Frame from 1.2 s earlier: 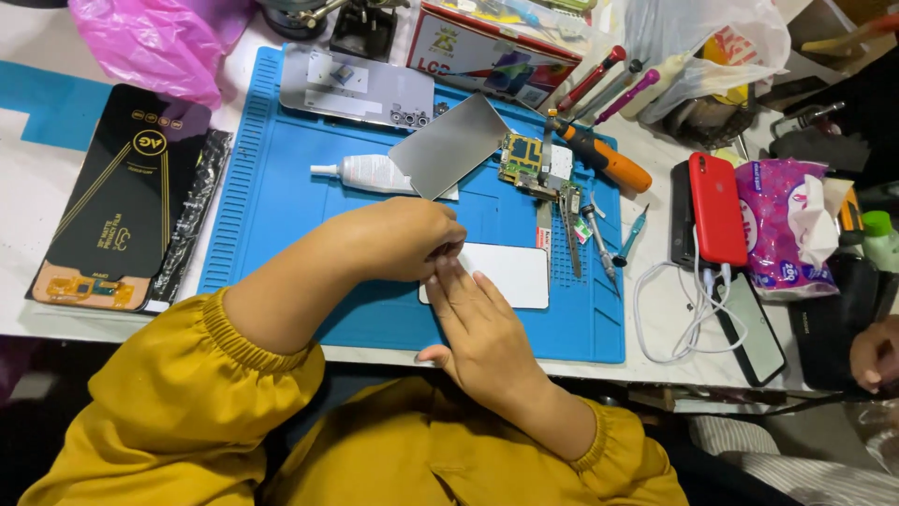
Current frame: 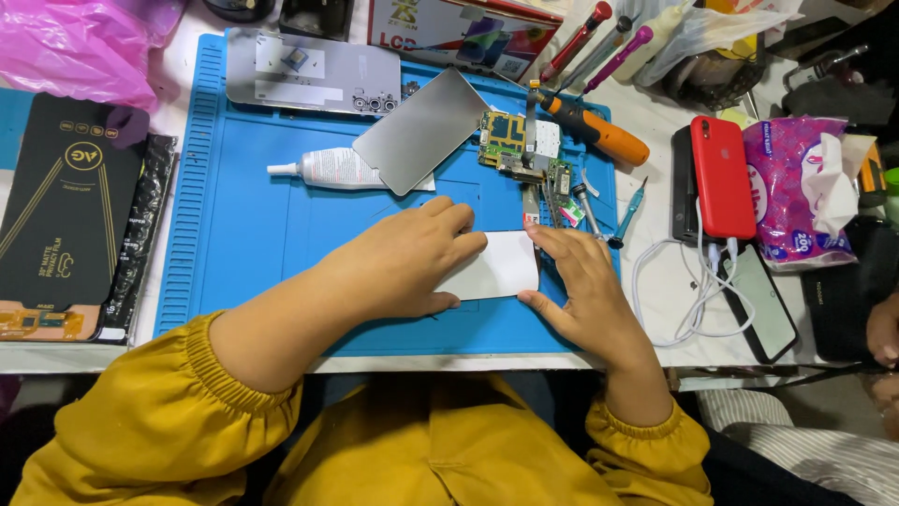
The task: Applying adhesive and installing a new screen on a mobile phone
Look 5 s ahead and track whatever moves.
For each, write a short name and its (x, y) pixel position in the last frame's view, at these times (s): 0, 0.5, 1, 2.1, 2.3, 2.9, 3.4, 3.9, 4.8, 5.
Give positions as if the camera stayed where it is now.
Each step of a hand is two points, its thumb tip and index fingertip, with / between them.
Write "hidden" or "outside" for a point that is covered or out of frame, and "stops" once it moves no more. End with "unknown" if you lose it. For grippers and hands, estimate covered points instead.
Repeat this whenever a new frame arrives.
white-backed phone screen panel: (475, 267) (474, 267) (472, 267) (472, 267) (471, 268) (470, 267) (462, 271) (457, 269) stops
left hand: (448, 301)/(469, 249) (449, 297)/(471, 255) (448, 298)/(469, 253) (449, 303)/(480, 267) (450, 302)/(478, 270) (454, 303)/(470, 279) (378, 257)/(393, 253) (367, 268)/(389, 238) (390, 245)/(403, 225) (383, 215)/(395, 206)
right hand: (518, 292)/(526, 233) (524, 287)/(538, 238) (514, 289)/(541, 272) (527, 272)/(540, 287) (527, 272)/(541, 287) (523, 278)/(500, 260) (531, 282)/(516, 282) (451, 340)/(480, 257) (482, 314)/(500, 246) (488, 321)/(510, 248)

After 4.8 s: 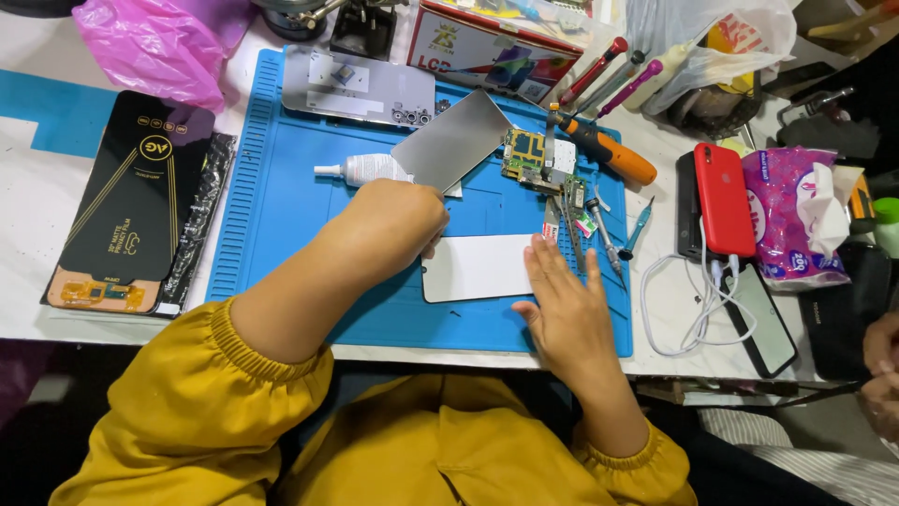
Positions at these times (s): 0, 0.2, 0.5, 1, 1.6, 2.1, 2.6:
grey reflective film sheet: (449, 142) (449, 142) (456, 139) (456, 140) (541, 201) (509, 254) (492, 266)
left hand: (422, 244)/(435, 226) (419, 216)/(430, 208) (428, 208)/(428, 153) (440, 140)/(437, 144) (488, 197)/(481, 214) (481, 149)/(484, 167) (480, 162)/(481, 170)
right hand: (508, 309)/(525, 248) (514, 315)/(535, 250) (493, 350)/(498, 271) (514, 332)/(528, 266) (526, 283)/(597, 233) (530, 300)/(529, 241) (519, 307)/(498, 263)

